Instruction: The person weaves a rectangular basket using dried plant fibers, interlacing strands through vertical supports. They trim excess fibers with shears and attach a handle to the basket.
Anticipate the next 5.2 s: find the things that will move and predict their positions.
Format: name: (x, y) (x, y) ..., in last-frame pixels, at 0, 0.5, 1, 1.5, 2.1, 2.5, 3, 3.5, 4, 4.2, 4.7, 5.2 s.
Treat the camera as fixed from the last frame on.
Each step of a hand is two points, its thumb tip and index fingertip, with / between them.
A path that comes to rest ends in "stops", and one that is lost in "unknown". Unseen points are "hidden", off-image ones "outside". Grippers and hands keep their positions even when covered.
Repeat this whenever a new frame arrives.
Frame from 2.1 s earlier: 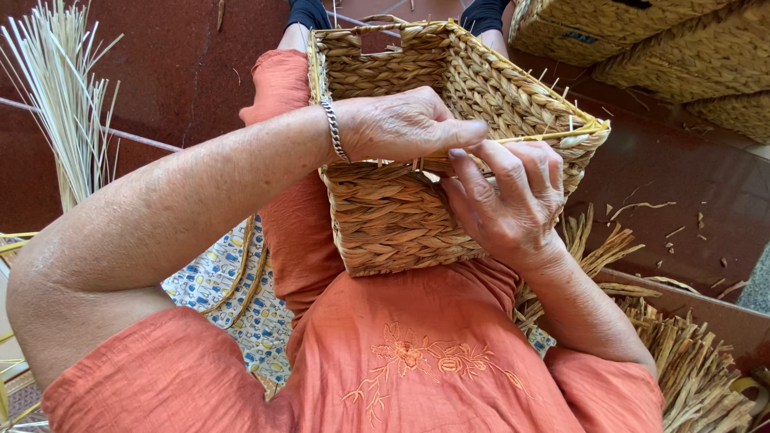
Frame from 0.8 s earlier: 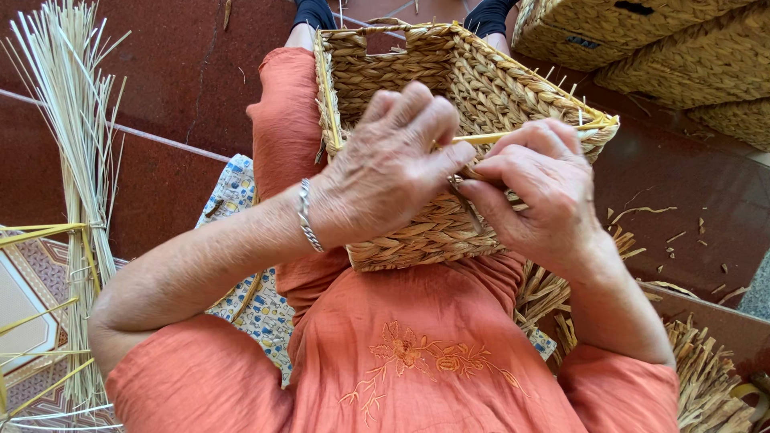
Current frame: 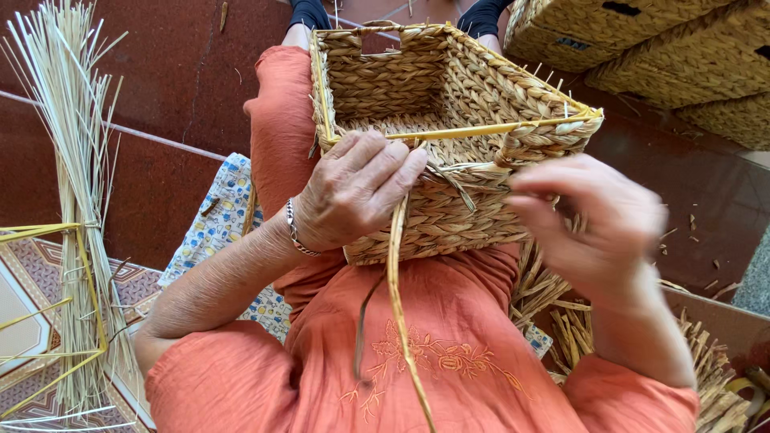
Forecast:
woven rectangular basket: (439, 138) (439, 133) (440, 129) (442, 132) (442, 133) (453, 129) (449, 129) (451, 128) (451, 127) (453, 128) (453, 131) (447, 139)
twisted dried fiber strand: (395, 289) (357, 276) (342, 267) (345, 241) stops
left hand: (403, 180)/(421, 148) (414, 177)/(406, 158) (393, 189)/(407, 162) (441, 124)/(454, 122) (435, 132)/(465, 107) (372, 44)/outside (400, 138)/(402, 136) (378, 146)/(389, 147) (376, 186)/(359, 172) (370, 166)/(365, 158) (417, 138)/(407, 123) (283, 178)/(278, 164)
right hand: (512, 194)/(524, 178) (447, 165)/(461, 156) (450, 147)/(482, 146) (450, 142)/(491, 130) (452, 175)/(455, 158) (438, 183)/(428, 135) (434, 188)/(421, 147) (435, 193)/(419, 146) (431, 198)/(413, 150) (427, 198)/(412, 151) (415, 202)/(400, 153) (415, 232)/(416, 193)

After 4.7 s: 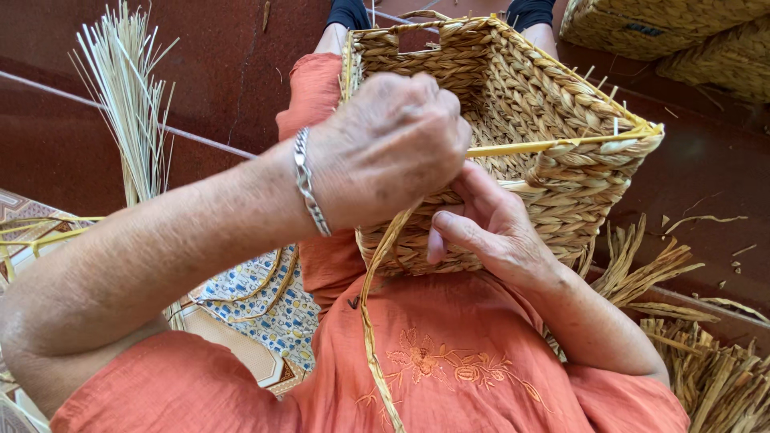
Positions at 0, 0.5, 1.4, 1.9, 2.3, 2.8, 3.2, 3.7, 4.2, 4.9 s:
woven rectangular basket: (487, 144) (476, 161) (476, 161) (476, 161) (476, 161) (476, 161) (476, 155) (475, 146) stops
long dried fiber strand: hidden hidden (632, 229) (600, 218) (599, 205) (417, 273) (360, 244) (278, 201) (309, 198) (308, 208)
twisted dried fiber strand: (365, 295) (365, 295) (365, 295) (365, 295) (365, 295) (365, 295) (338, 282) (373, 298) (364, 295) (393, 272)
left hand: (445, 157)/(434, 142) (309, 194)/(305, 180) (252, 191)/(252, 174) (296, 216)/(303, 198) (341, 226)/(348, 211) (378, 277)/(397, 253) unknown
right hand: (442, 219)/(430, 165) (437, 256)/(439, 218) (645, 203)/(648, 207) (549, 195)/(552, 190) (594, 193)/(597, 188) (469, 290)/(481, 271) (447, 188)/(430, 169) (471, 197)/(452, 193) (460, 184)/(446, 176) (455, 152)/(459, 134)

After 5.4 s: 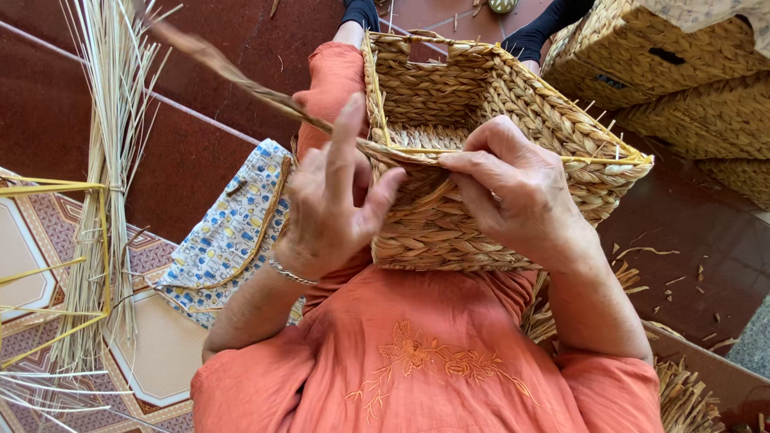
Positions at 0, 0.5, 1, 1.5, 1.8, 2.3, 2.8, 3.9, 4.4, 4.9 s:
woven rectangular basket: (487, 150) (482, 148) (477, 149) (476, 146) (478, 144) (484, 139) stops
long dried fiber strand: (289, 106) (391, 212) (398, 221) (299, 211) (290, 239) (431, 289) (394, 236) (446, 276) hidden hidden
twisted dried fiber strand: (433, 195) (402, 174) (339, 168) (338, 166) (337, 165) (317, 169) (338, 176) stops
left hand: (405, 179)/(377, 118) (387, 184)/(372, 178) (365, 242)/(363, 231) (194, 224)/(173, 223) (190, 169)/(173, 164) (423, 227)/(432, 200) (399, 159)/(409, 147) (434, 131)/(438, 136) unknown
right hand: (450, 173)/(446, 158) (443, 152)/(461, 154) (451, 156)/(437, 153) (462, 180)/(431, 165) (447, 193)/(441, 179) (444, 208)/(461, 206) (441, 215)/(454, 215) (463, 213)/(479, 207) (465, 190)/(476, 165) (474, 192)/(474, 136)

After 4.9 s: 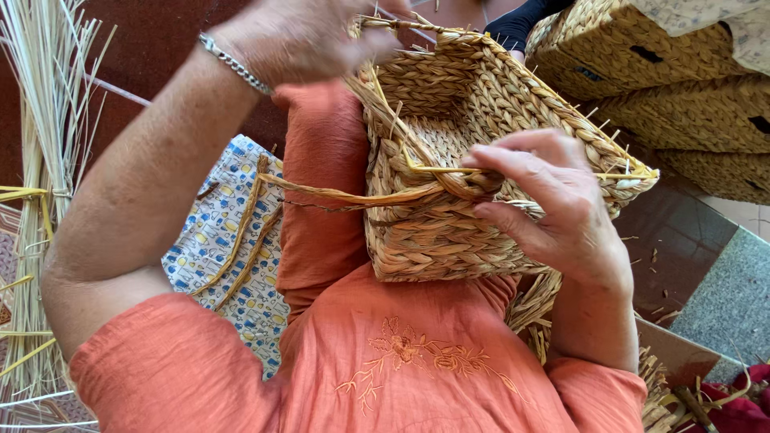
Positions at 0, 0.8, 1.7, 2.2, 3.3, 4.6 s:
long dried fiber strand: hidden (414, 151) (413, 169) (410, 173) (445, 184) (361, 173)
twisted dried fiber strand: (349, 197) (349, 197) (349, 197) (349, 197) hidden (399, 207)
right hand: (476, 205)/(482, 150) (461, 174)/(469, 176) (481, 189)/(487, 181) (484, 192)/(489, 185) (451, 195)/(477, 172) (438, 178)/(435, 155)

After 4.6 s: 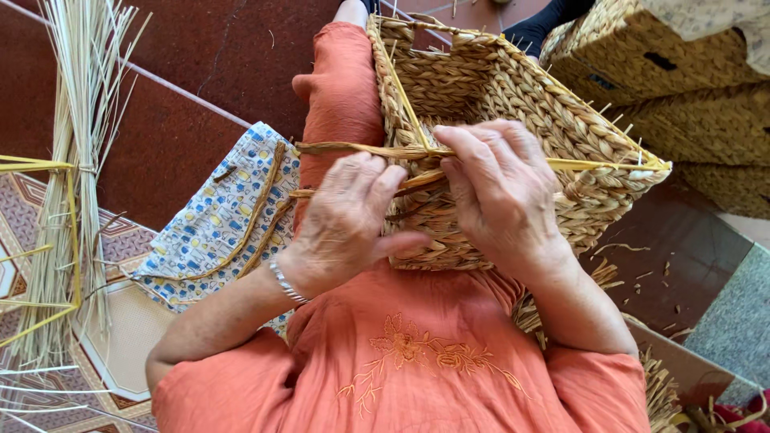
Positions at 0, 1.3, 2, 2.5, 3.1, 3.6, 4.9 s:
woven rectangular basket: (499, 147) (459, 114) (395, 103) (391, 100) (391, 94) stops
long dried fiber strand: (373, 150) (411, 88) (443, 145) (488, 116) (520, 19) (473, 37) (488, 122)
left hand: (414, 236)/(395, 173) (278, 3)/outside (292, 72)/(242, 33) (451, 120)/(469, 104) (513, 120)/(523, 95) (505, 144)/(514, 82) (458, 138)/(460, 131)
right hand: (448, 159)/(447, 134) (583, 30)/(582, 40) (539, 78)/(534, 69) (517, 111)/(528, 90) (526, 91)/(533, 81) (510, 100)/(518, 87) (523, 117)/(521, 97)

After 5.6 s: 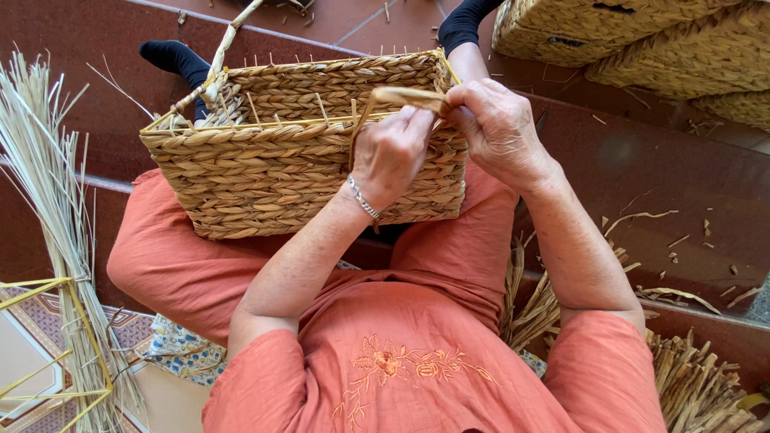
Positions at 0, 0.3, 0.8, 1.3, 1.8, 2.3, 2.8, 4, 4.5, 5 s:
long dried fiber strand: (403, 96) (372, 110) (406, 144) (418, 128) (386, 104) (388, 113) (380, 180) (391, 139) (378, 149) (348, 137)
left hand: (427, 119)/(429, 103) (409, 147)/(420, 120) (382, 158)/(379, 150) (407, 158)/(402, 131) (400, 171)/(403, 154) (417, 135)/(418, 127) (403, 112)/(423, 73) (388, 173)/(383, 156) (352, 136)/(348, 124) (402, 125)/(405, 111)
right hand: (451, 108)/(449, 100) (436, 115)/(430, 107) (432, 107)/(437, 106) (434, 114)/(418, 104) (424, 117)/(426, 103) (428, 114)/(426, 102) (422, 128)/(421, 116) (417, 122)/(402, 115) (412, 125)/(409, 116) (414, 107)/(409, 104)

